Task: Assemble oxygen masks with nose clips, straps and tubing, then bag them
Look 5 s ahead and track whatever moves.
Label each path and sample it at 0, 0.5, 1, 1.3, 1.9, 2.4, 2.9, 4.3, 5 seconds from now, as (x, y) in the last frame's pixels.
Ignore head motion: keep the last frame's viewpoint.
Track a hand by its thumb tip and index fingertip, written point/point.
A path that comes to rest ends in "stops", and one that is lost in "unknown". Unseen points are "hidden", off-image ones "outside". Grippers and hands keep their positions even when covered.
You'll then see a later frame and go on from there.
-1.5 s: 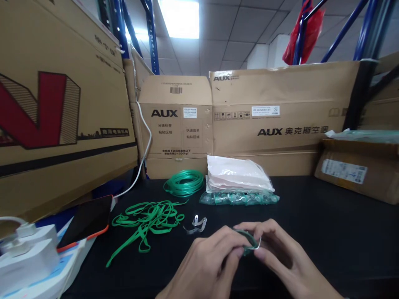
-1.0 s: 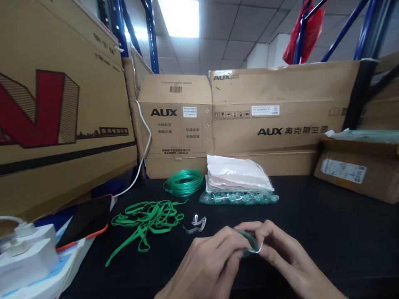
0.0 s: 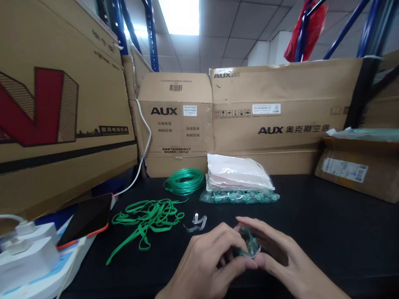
clear green oxygen mask: (249, 244) (251, 249) (250, 253) (247, 254) (243, 252) (242, 253) (242, 253) (245, 255) (245, 259)
metal nose clip: (254, 253) (255, 248) (252, 247) (250, 251) (247, 257) (246, 260) (246, 259) (249, 265) (239, 239)
left hand: (253, 262)/(247, 263) (244, 254)/(247, 255) (250, 258)/(251, 253) (246, 261)/(250, 256) (239, 265)/(247, 262) (239, 268)/(247, 264) (243, 267)/(248, 264) (243, 274)/(251, 268) (230, 259)/(241, 250)
right hand: (250, 253)/(237, 221) (246, 267)/(251, 246) (256, 243)/(252, 252) (253, 248)/(253, 258) (250, 255)/(254, 268) (251, 259)/(253, 272) (250, 259)/(248, 267) (257, 265)/(257, 273) (248, 275)/(254, 290)

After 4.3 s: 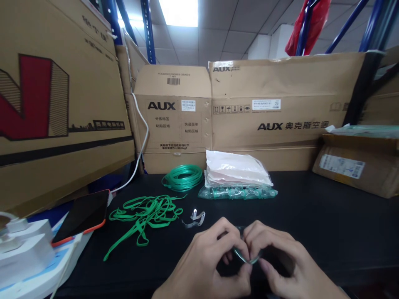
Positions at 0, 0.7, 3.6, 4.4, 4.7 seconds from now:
clear green oxygen mask: (243, 250) (243, 254) (242, 246) (239, 250) (239, 243)
pile of green elastic straps: (147, 213) (147, 213) (147, 213) (156, 213) (157, 212)
metal nose clip: (247, 260) (238, 234) (240, 263) hidden hidden
left hand: (241, 269)/(249, 263) (228, 254)/(239, 246) (238, 257)/(242, 264) (149, 202)/(148, 208) (161, 209)/(159, 211)
right hand: (255, 260)/(255, 268) (246, 270)/(252, 284) (245, 255)/(229, 230) (235, 260)/(221, 229) (236, 252)/(224, 223)

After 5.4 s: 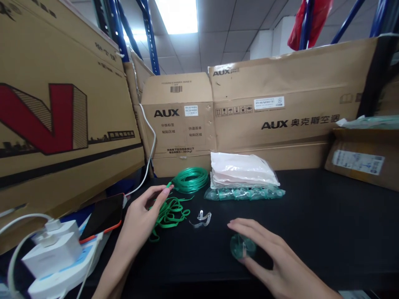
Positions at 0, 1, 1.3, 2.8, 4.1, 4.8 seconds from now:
green elastic strap: hidden hidden hidden (224, 222) (217, 232) (224, 241)
pile of green elastic straps: (169, 213) (163, 214) (164, 211) (148, 215) stops
left hand: (170, 189)/(169, 190) (178, 224)/(179, 210) (175, 222)/(179, 221) (206, 231)/(213, 218) (212, 238)/(218, 238) (208, 230)/(208, 233)
right hand: (243, 256)/(226, 228) (229, 237)/(216, 218) (186, 211)/(189, 211) (234, 203)/(228, 198) (222, 230)/(216, 238) (217, 217)/(215, 223)

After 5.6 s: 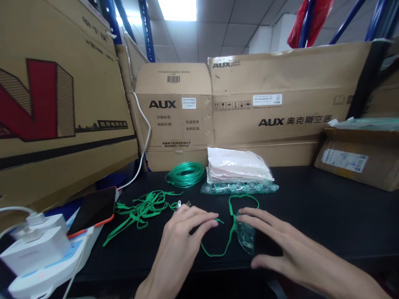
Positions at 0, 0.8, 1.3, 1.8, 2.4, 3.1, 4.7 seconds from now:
clear green oxygen mask: (246, 236) (257, 213) (255, 221) (251, 223) (239, 213) stops
green elastic strap: (230, 237) (247, 240) (255, 248) (254, 255) (246, 254) (252, 257) (260, 247)
left hand: (214, 219)/(221, 218) (231, 221)/(236, 227) (235, 226)/(240, 233) (239, 230)/(244, 237) (238, 225)/(242, 230) (241, 230)/(247, 247) (239, 229)/(240, 231)
right hand: (254, 263)/(238, 220) (252, 200)/(247, 212) (252, 205)/(237, 209) (247, 212)/(236, 215) (246, 228)/(243, 220) (247, 229)/(244, 236) (266, 211)/(268, 220)

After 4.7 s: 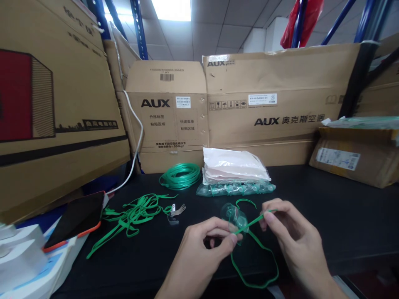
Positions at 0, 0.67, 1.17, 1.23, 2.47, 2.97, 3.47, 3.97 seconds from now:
clear green oxygen mask: (235, 221) (250, 220) (253, 270) (253, 279) (240, 213) (239, 214) (239, 213) (238, 217)
green elastic strap: (259, 253) (256, 262) (217, 241) (214, 238) (228, 221) (231, 230) stops
left hand: (237, 235)/(237, 236) (237, 236)/(244, 237) (206, 215)/(210, 212) (201, 210)/(204, 211) (208, 215)/(219, 213) (214, 220)/(222, 221) (213, 219)/(220, 222) (212, 218)/(219, 220)
right hand: (264, 214)/(266, 224) (247, 228)/(244, 219) unknown

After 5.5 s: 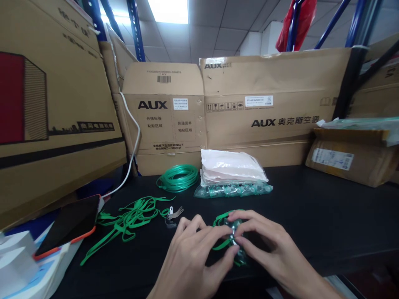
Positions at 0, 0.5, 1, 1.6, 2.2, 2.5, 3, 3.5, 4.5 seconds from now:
clear green oxygen mask: (236, 238) (232, 235) (232, 235) (230, 233) (234, 225) (234, 225) (236, 222) (237, 223) (259, 223)
green elastic strap: (222, 233) (221, 229) (221, 224) (223, 227) (218, 218) (218, 223) (224, 230) (230, 237) (227, 232)
left hand: (229, 243)/(233, 235) (220, 238)/(228, 235) (225, 240)/(232, 237) (220, 238)/(226, 235) (223, 240)/(233, 239) (224, 241)/(228, 242) (219, 228)/(223, 219) (223, 242)/(230, 243) (206, 239)/(209, 244)
right hand: (237, 237)/(235, 243) (245, 227)/(245, 234) (234, 241)/(233, 237) (251, 222)/(250, 229) (240, 221)/(232, 221) (235, 233)/(232, 221) (237, 231)/(231, 213) (237, 234)/(235, 214) (259, 233)/(250, 213)

